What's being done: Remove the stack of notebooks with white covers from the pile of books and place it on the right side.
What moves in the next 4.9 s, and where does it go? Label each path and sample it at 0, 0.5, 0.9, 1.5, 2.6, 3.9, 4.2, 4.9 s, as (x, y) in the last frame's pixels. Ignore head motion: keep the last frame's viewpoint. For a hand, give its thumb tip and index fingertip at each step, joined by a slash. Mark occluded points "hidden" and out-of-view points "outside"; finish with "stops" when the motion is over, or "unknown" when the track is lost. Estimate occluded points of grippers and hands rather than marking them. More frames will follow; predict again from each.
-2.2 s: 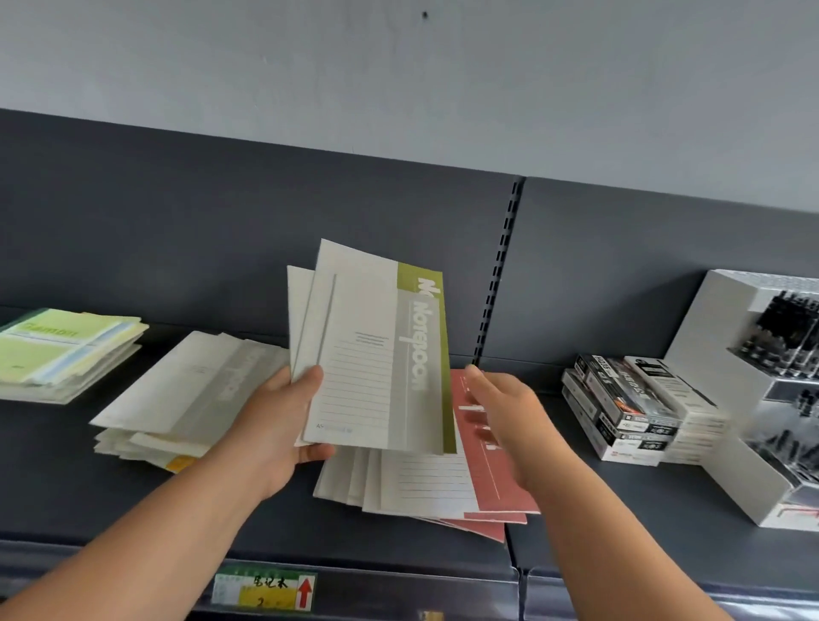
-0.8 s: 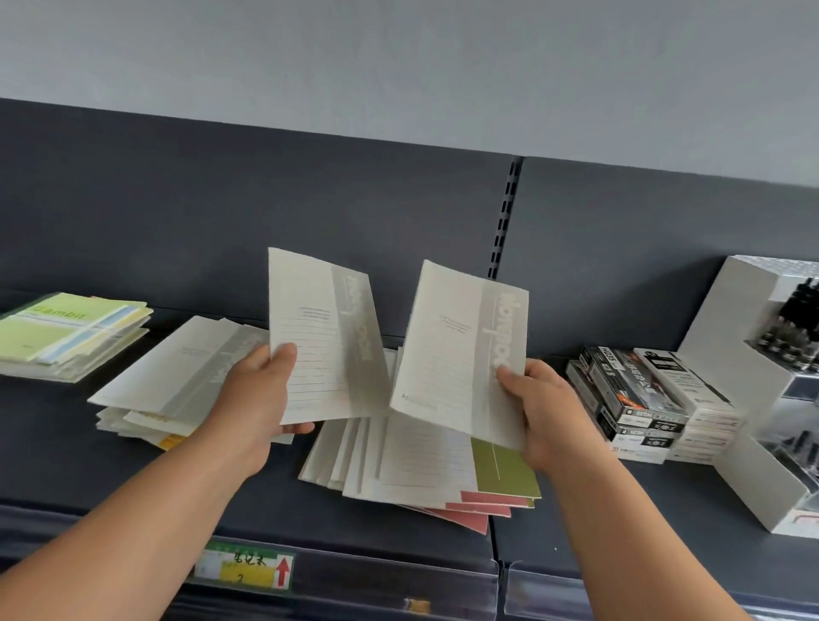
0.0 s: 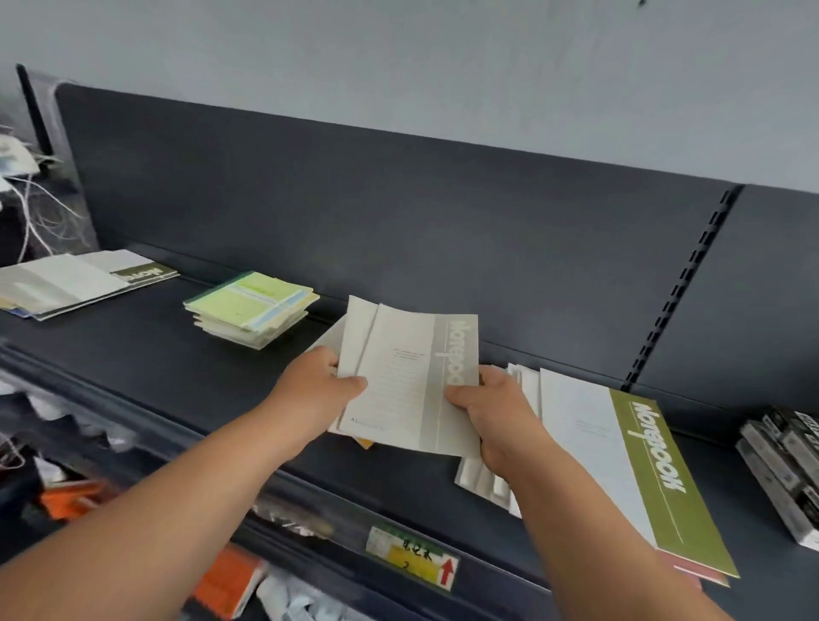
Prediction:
grey-banded white notebook: (412, 380) (386, 369) (395, 360) stops
grey-banded white notebook: (358, 346) (326, 340) hidden hidden hidden hidden hidden hidden
bunch of grey-banded notebooks: (64, 279) (64, 279) (64, 279) (64, 279) (65, 293) (70, 262) (67, 246) (154, 340)
grey-banded white notebook: hidden hidden hidden hidden hidden (28, 275) (21, 265) (62, 313)
pair of olive-banded notebooks: (128, 266) (128, 266) (128, 266) (128, 266) (128, 266) (137, 240) (143, 218) (196, 255)
left hand: (360, 376)/(356, 368) (323, 353)/(319, 342) (245, 312)/(244, 279) (40, 283)/(25, 253) (32, 266)/(44, 248) (29, 253)/(45, 239) (28, 247)/(47, 251) (72, 304)/(78, 287)
right hand: (449, 392)/(442, 374) (402, 385)/(417, 370) (293, 315)/(313, 292) (113, 295)/(141, 269) (89, 288)/(119, 286) (89, 278)/(100, 264) (84, 265)/(102, 250) (153, 365)/(177, 372)

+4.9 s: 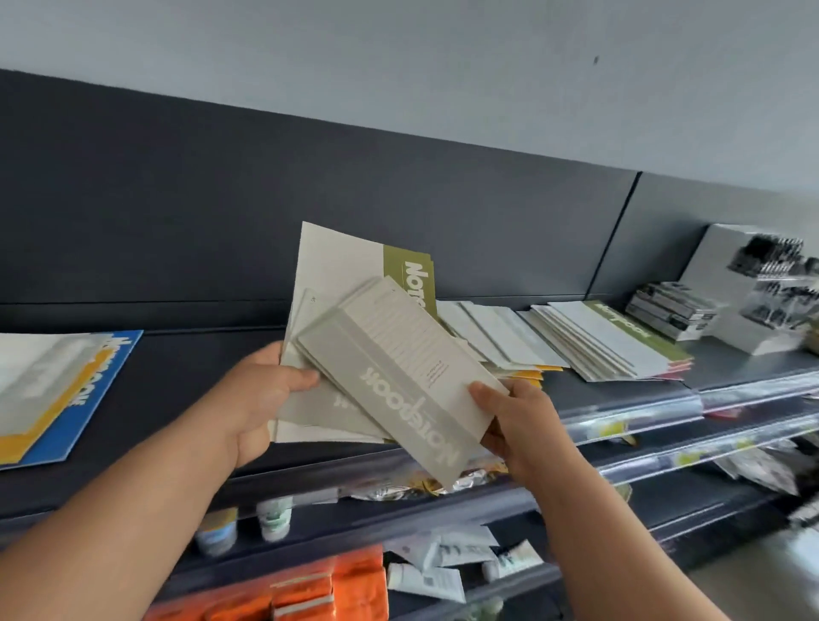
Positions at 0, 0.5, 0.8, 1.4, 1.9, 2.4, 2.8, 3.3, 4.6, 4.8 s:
bunch of grey-banded notebooks: (403, 378) (533, 389) (541, 352) (517, 326) (516, 337) (487, 335) (517, 340) (517, 340) hidden hidden
grey-banded white notebook: (320, 391) (458, 326) (472, 292) (466, 291) (480, 317) (431, 296) (461, 293) (476, 291) (548, 336) (548, 336)
pair of olive-banded notebooks: (362, 288) (477, 285) (485, 261) (458, 255) (437, 264) (383, 249) (428, 246) (451, 242) (521, 276) (542, 279)
left hand: (321, 377)/(328, 354) (457, 362)/(463, 337) (469, 322)/(469, 301) (449, 308)/(448, 293) (439, 332)/(432, 315) (388, 318)/(363, 301) (422, 314)/(415, 299) (424, 288)/(425, 285) (467, 295)/(470, 292) (496, 286)/(506, 286)
right hand: (471, 386)/(476, 386) (605, 397)/(601, 393) (611, 369)/(608, 356) (554, 306)/(547, 304) (508, 294)/(503, 292) (480, 294)/(469, 290) (472, 277)/(479, 289) (488, 302)/(480, 295) (517, 280)/(510, 292) (536, 295)/(534, 297)

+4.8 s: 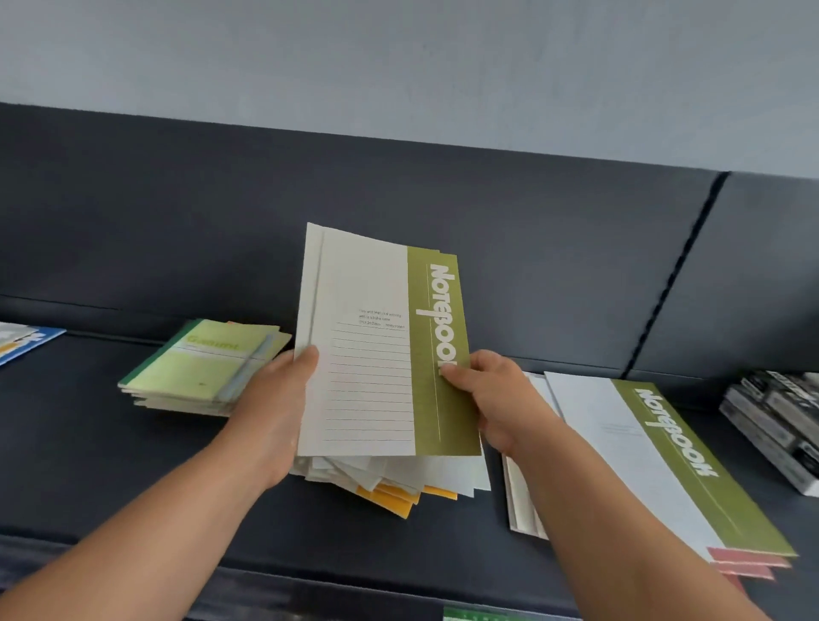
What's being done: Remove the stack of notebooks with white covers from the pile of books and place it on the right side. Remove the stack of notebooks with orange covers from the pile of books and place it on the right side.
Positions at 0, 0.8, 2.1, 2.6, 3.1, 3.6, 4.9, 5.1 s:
pair of olive-banded notebooks: (384, 346) (661, 433) (573, 436) stops
left hand: (318, 345)/(339, 346) (558, 423)/(571, 422) (22, 471)/outside outside outside outside outside outside
right hand: (440, 365)/(442, 367) (743, 454)/(740, 448) (170, 430)/(207, 382) outside outside outside outside outside

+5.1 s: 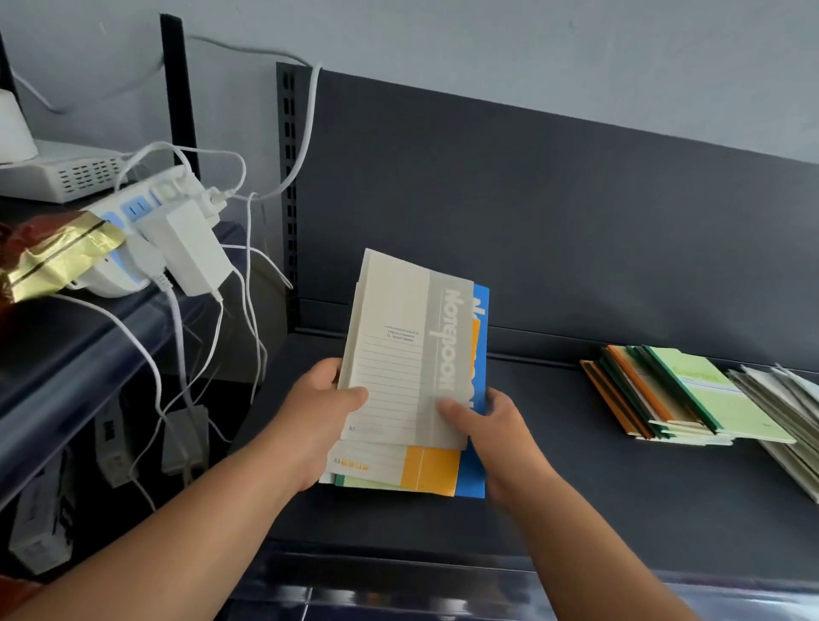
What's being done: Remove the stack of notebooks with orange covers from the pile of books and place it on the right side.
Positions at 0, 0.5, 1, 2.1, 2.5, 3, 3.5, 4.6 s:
few grey-banded notebooks: (409, 352) (518, 344) (728, 352) outside outside hidden hidden hidden
orange-banded white notebook: (403, 465) (493, 453) (710, 475) outside outside outside outside outside
small green Gambit notebook: (365, 484) (450, 464) (642, 474) outside outside outside outside outside
blue-banded white notebook: (479, 365) (584, 385) (766, 496) outside outside outside outside outside
left hand: (365, 391)/(373, 368) (460, 403)/(472, 363) (661, 423)/(678, 385) outside outside outside outside outside
right hand: (434, 400)/(464, 390) (550, 395)/(554, 381) (754, 411)/(749, 403) outside outside outside outside outside

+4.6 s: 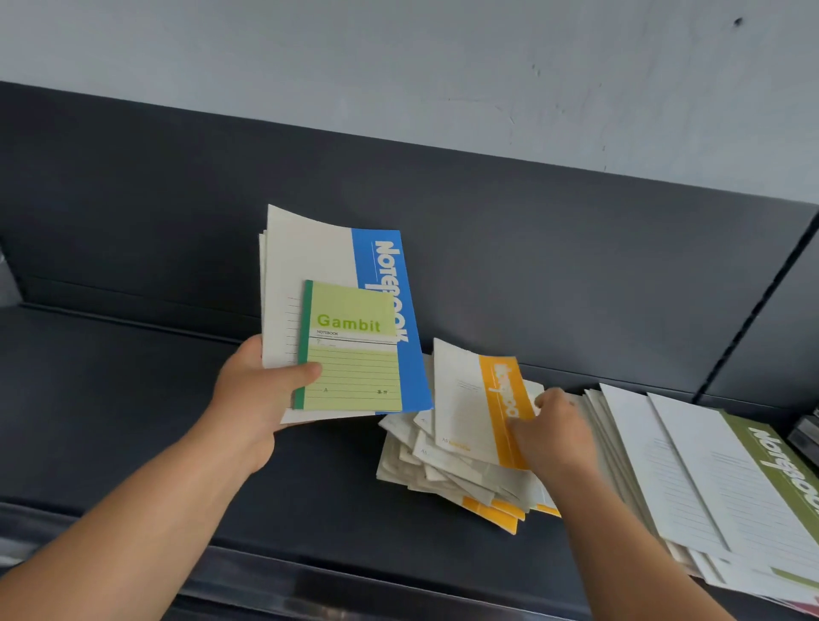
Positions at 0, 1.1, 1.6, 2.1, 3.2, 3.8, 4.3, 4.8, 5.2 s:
small green Gambit notebook: (348, 347) (305, 350) stops
blue-banded white notebook: (346, 282) (146, 307) (298, 314) (486, 368) (741, 484) stops
orange-banded notebook bunch: (262, 275) (3, 270) (181, 263) (404, 293) (662, 410) (504, 388) (485, 409) stops
left hand: (321, 369)/(312, 334) (48, 335)/(66, 324) (190, 329)/(207, 319) (382, 350)/(409, 359) (624, 408)/(653, 403) (477, 378)/(468, 373) (424, 383)/(410, 343) (351, 349)/(330, 318) (277, 340)/(259, 328)
right hand: (515, 416)/(537, 402) (322, 358)/(339, 353) (316, 320)/(326, 337) (515, 398)/(525, 396) (734, 422)/(719, 435) (538, 397)/(549, 384) (488, 396)/(509, 369) (412, 356)/(425, 329) (351, 354)/(367, 335)

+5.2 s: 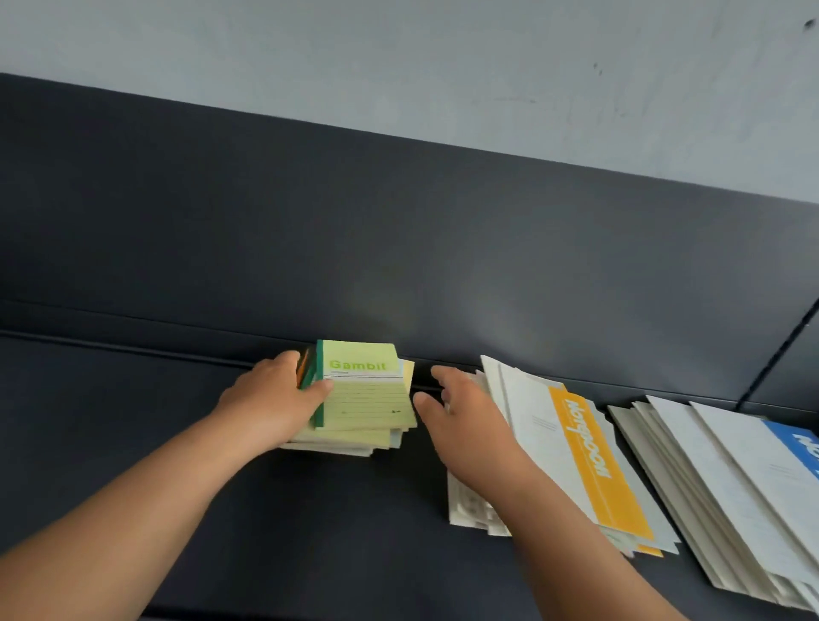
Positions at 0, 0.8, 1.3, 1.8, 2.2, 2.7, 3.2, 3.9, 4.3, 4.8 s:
small green Gambit notebook: (362, 384) (334, 384) (219, 366) (98, 421) (90, 419) (91, 413) (106, 403) (140, 379) (179, 385) (180, 386)
stack of green Gambit notebooks: (352, 423) (329, 410) (226, 377) (120, 396) (111, 395) (109, 390) (117, 384) (141, 382) (176, 396) (173, 396)
left hand: (330, 373)/(301, 358) (298, 389)/(283, 347) (186, 394)/(201, 343) (55, 427)/(95, 338) (55, 427)/(84, 318) (79, 381)/(81, 308) (94, 370)/(103, 293) (130, 337)/(142, 334) (179, 355)/(181, 375) (187, 327)/(173, 313)
right hand: (421, 388)/(428, 363) (336, 385)/(374, 363) (226, 383)/(293, 323) (126, 421)/(165, 361) (122, 424)/(163, 344) (149, 386)/(179, 316) (166, 381)/(193, 310) (199, 369)/(200, 366) (213, 375)/(222, 384) (232, 354)/(256, 351)

